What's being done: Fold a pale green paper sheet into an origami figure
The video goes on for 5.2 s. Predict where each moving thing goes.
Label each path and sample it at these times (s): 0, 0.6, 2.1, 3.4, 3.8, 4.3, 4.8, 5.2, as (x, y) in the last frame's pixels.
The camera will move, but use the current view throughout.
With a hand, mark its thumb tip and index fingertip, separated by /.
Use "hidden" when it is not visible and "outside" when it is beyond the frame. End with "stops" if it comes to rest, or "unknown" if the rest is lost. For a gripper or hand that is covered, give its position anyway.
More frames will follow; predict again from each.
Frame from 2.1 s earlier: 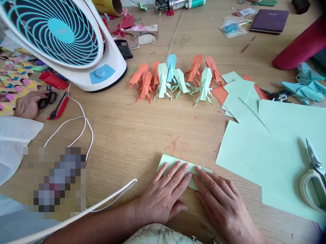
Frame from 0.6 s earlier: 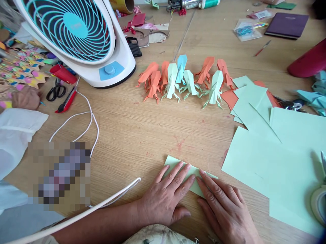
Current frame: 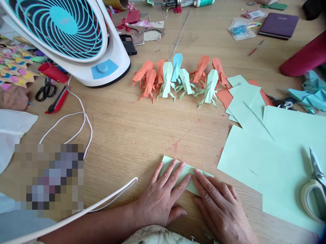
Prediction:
folded pale green paper: (186, 176) (185, 176) (186, 177) (195, 221) outside outside outside outside
left hand: (188, 213)/(191, 177) (187, 210)/(191, 176) (186, 181)/(187, 170) (200, 209)/(192, 213) outside outside outside outside
right hand: (199, 194)/(192, 178) (200, 195)/(193, 178) (199, 195)/(194, 177) (220, 214)/(217, 215) outside outside outside outside

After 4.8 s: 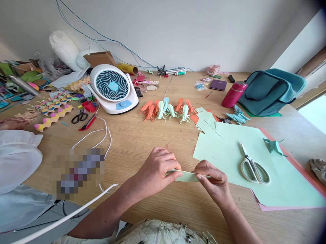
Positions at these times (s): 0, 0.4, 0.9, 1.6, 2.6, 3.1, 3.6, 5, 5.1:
folded pale green paper: (185, 176) (184, 176) (181, 177) (176, 175) (184, 165) (185, 169) (184, 173) (179, 180) (180, 180)
left hand: (182, 172)/(179, 175) (181, 171)/(178, 174) (177, 171)/(175, 177) (172, 166)/(169, 170) (177, 181)/(181, 185) (174, 174)/(180, 182) (173, 175)/(180, 181) (176, 189)/(185, 176) (176, 189)/(185, 174)
right hand: (196, 175)/(193, 178) (197, 177)/(193, 178) (195, 179)/(192, 181) (196, 179)/(193, 180) (206, 166)/(203, 166) (204, 167)/(200, 168) (194, 177)/(189, 177) (193, 179)/(184, 173) (193, 184)/(183, 176)

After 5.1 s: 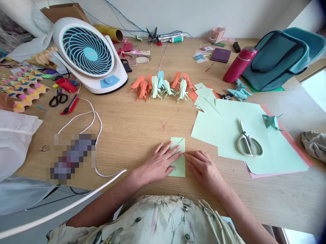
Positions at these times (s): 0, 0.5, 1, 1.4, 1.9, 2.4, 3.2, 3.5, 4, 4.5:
folded pale green paper: (178, 159) (178, 160) (177, 166) (177, 166) (177, 166) (177, 165) (177, 164) (175, 168) (172, 148) (169, 139)
left hand: (173, 167)/(182, 153) (180, 163)/(186, 149) (184, 154)/(187, 143) (184, 152)/(187, 142) (181, 149)/(187, 141) (182, 150)/(187, 141) (184, 152)/(185, 140) (185, 156)/(181, 144) (178, 129)/(169, 130) (160, 122)/(157, 122)
right hand: (190, 161)/(181, 155) (189, 171)/(183, 164) (189, 170)/(182, 164) (189, 171)/(182, 164) (190, 154)/(184, 151) (192, 172)/(184, 168) (194, 186)/(188, 185) (197, 177)/(189, 175) (192, 149)/(191, 142) (186, 140)/(187, 143)

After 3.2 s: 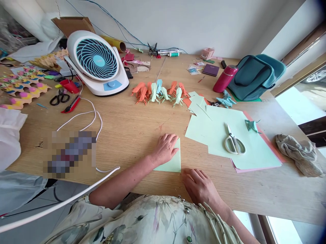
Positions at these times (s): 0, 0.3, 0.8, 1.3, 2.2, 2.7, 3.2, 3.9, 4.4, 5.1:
folded pale green paper: (172, 161) (170, 165) (168, 144) (166, 136) (167, 132) (169, 134) (172, 132) (161, 129) (158, 128) (158, 128)
white-handled scissors: (232, 138) (232, 138) (232, 138) (232, 138) (232, 138) (232, 138) (232, 138) (231, 140) (224, 127) (182, 149)
left hand: (179, 150)/(180, 139) (180, 154)/(176, 143) (174, 126)/(166, 128) (159, 119)/(156, 121) (175, 133)/(173, 134) (179, 136)/(176, 137) (176, 134)/(176, 136) (161, 124)/(162, 124) (160, 124)/(161, 124) (156, 125)/(163, 122)
right hand: (188, 179)/(182, 179) (190, 170)/(183, 169) (186, 145)/(185, 139) (181, 136)/(181, 140) (184, 135)/(183, 140) (184, 137)/(183, 142) (194, 133)/(191, 133) (230, 141)/(236, 143) (223, 132)/(221, 132) (189, 152)/(176, 157)

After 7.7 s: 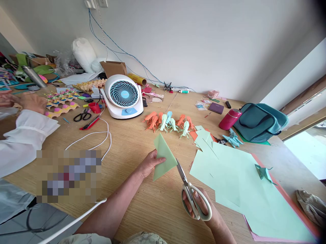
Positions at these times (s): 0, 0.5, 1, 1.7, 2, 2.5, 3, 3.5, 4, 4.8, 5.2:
folded pale green paper: (164, 155) (164, 156) (164, 158) (166, 158) (166, 160) (166, 160) (167, 160) (168, 161) stops
left hand: (167, 159)/(167, 155) (168, 160)/(167, 155) (168, 161)/(169, 155) (169, 163)/(170, 157) (170, 164)/(172, 157) (170, 163)/(170, 157) (171, 164)/(171, 158) (171, 165)/(172, 159) stops

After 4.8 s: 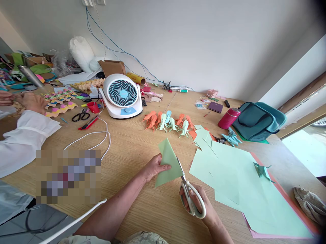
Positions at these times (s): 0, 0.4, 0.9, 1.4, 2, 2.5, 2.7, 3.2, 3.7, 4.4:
left hand: (173, 167)/(173, 159) (172, 167)/(172, 159) (172, 168)/(172, 159) (173, 168)/(173, 160) (173, 169)/(173, 160) (174, 170)/(174, 161) (174, 170)/(174, 162) (174, 170)/(173, 161) (174, 171)/(174, 162) (169, 158)/(174, 160)

